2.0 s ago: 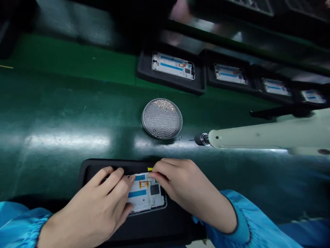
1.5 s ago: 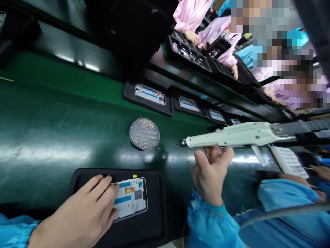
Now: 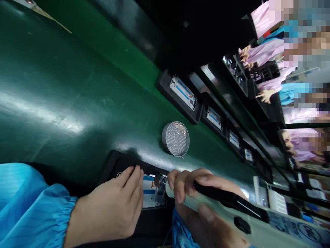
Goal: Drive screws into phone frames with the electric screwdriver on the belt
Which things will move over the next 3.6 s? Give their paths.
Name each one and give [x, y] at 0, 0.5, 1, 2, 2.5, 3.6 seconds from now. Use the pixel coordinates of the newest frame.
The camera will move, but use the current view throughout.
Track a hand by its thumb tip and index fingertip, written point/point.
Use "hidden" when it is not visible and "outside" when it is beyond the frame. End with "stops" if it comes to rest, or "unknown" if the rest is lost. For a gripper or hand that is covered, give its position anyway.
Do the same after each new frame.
white electric screwdriver: [241, 218] [237, 224] hidden hidden hidden hidden
phone frame with blue strips: [142, 191] [142, 191] [150, 203] outside outside [116, 219]
black foam tray: [137, 200] [137, 200] [137, 200] [137, 200] [137, 200] [120, 193]
left hand: [139, 206]/[144, 187] [141, 207]/[145, 184] [137, 211]/[149, 196] outside outside/[147, 246] [104, 152]/[98, 148]
right hand: [201, 206]/[205, 183] [191, 206]/[197, 191] [302, 234]/outside unknown

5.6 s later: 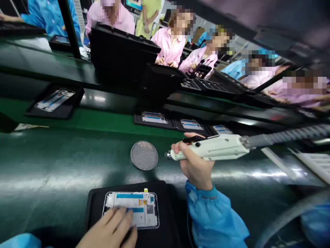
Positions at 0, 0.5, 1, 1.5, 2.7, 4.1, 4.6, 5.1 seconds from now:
white electric screwdriver: [210, 148] [161, 137] [159, 138] [179, 157] [159, 181] [295, 185] outside outside
phone frame with blue strips: [131, 209] [129, 199] [129, 203] [127, 199] [126, 203] [175, 238] outside outside
left hand: [134, 239]/[135, 227] [135, 220]/[134, 198] [135, 224]/[134, 200] [132, 227]/[130, 202] [131, 228]/[135, 205] [134, 244]/[149, 230] outside/[147, 234] [134, 244]/[151, 229]
right hand: [180, 143]/[187, 137] [142, 138]/[146, 132] [140, 139]/[144, 136] [155, 157]/[157, 147] [141, 181]/[140, 171] [233, 167]/[245, 155] [259, 171]/[272, 172] [259, 173]/[277, 155]

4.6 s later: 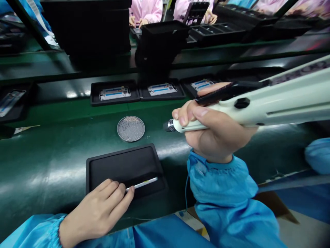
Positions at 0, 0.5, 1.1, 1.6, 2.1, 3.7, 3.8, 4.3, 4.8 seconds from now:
white electric screwdriver: [255, 105] [262, 105] [258, 103] [269, 95] [228, 95] [210, 97] [191, 101] [133, 109] [131, 111]
phone frame with blue strips: [134, 187] [134, 187] [134, 187] [124, 171] [51, 111] [37, 106] stops
black foam tray: [125, 176] [125, 176] [125, 176] [128, 179] [57, 115] [41, 107] stops
phone frame with blue strips: [115, 93] [115, 93] [115, 93] [115, 93] [115, 93] [132, 185] [133, 186] [133, 172] [135, 174]
black foam tray: [115, 93] [115, 93] [115, 93] [115, 93] [115, 93] [126, 182] [126, 182] [127, 176] [127, 176]
left hand: [120, 202]/[132, 189] [121, 196]/[136, 185] [124, 195]/[142, 185] [114, 156]/[114, 157] [40, 113]/[35, 110] [128, 202]/[128, 196] [130, 200]/[129, 187] [127, 185]/[126, 166] [126, 185]/[127, 167]
right hand: [196, 107]/[211, 104] [198, 109]/[214, 84] [194, 109]/[214, 93] [193, 102]/[205, 92] [191, 91]/[203, 86] [173, 102]/[181, 95] [160, 107]/[167, 99] [119, 117]/[121, 111] [117, 119]/[120, 115]

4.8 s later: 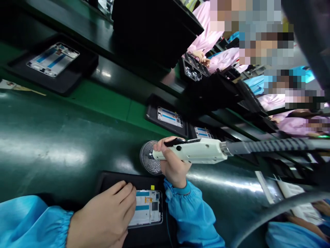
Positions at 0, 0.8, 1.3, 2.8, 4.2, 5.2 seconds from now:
white electric screwdriver: [190, 151] [211, 220] [204, 219] outside outside outside
phone frame with blue strips: [138, 208] [138, 208] [138, 208] hidden [134, 202] [83, 70]
black foam tray: [132, 209] [132, 209] [132, 209] [132, 209] [130, 207] [80, 72]
phone frame with blue strips: [170, 117] [170, 117] [170, 117] [170, 117] [170, 117] [135, 101]
black foam tray: [168, 118] [168, 118] [168, 118] [168, 118] [168, 118] [136, 103]
right hand: [161, 145]/[166, 142] [164, 200]/[169, 189] [160, 200]/[164, 193] [265, 188]/[272, 176] [285, 194]/[293, 185] [286, 175]/[284, 167]

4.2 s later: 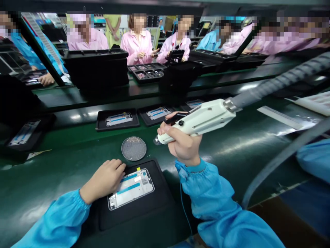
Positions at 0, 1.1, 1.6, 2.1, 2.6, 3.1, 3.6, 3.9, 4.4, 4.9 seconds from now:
white electric screwdriver: [196, 122] [195, 116] [205, 115] [164, 128] [139, 133] [137, 134] [137, 150] [136, 161] [133, 161] [133, 162]
phone frame with blue strips: [131, 189] [70, 126] stops
black foam tray: [133, 196] [69, 128] stops
phone frame with blue strips: [119, 119] [112, 119] [103, 125] [138, 203] [136, 193] [137, 194] [138, 194] [140, 195] stops
black foam tray: [118, 120] [113, 122] [103, 130] [136, 202] [132, 198] stops
left hand: [125, 174]/[126, 172] [106, 133]/[105, 128] [97, 151]/[102, 147] [139, 222]/[141, 221] [138, 209]/[134, 188] [140, 209]/[135, 189] stops
right hand: [164, 126]/[169, 119] [168, 117]/[175, 112] [175, 114]/[183, 108] [145, 133]/[149, 127] [127, 139]/[128, 134] [125, 140]/[128, 137] [130, 157]/[127, 149] [127, 170]/[123, 162] [125, 170]/[122, 162] [125, 171]/[123, 166]

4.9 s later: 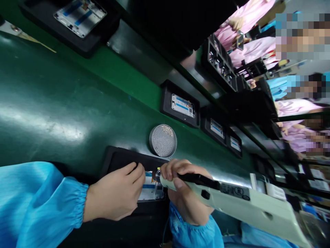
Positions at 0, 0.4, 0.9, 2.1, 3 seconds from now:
white electric screwdriver: [227, 198] [225, 199] outside hidden hidden
phone frame with blue strips: [142, 186] [142, 187] [163, 220] [161, 216] [160, 212]
left hand: [140, 202]/[142, 179] [142, 204]/[142, 179] [150, 239]/[162, 224] [145, 224]/[163, 216] [146, 219]/[170, 212]
right hand: [174, 178]/[180, 174] [171, 177]/[177, 173] [315, 200]/outside outside outside

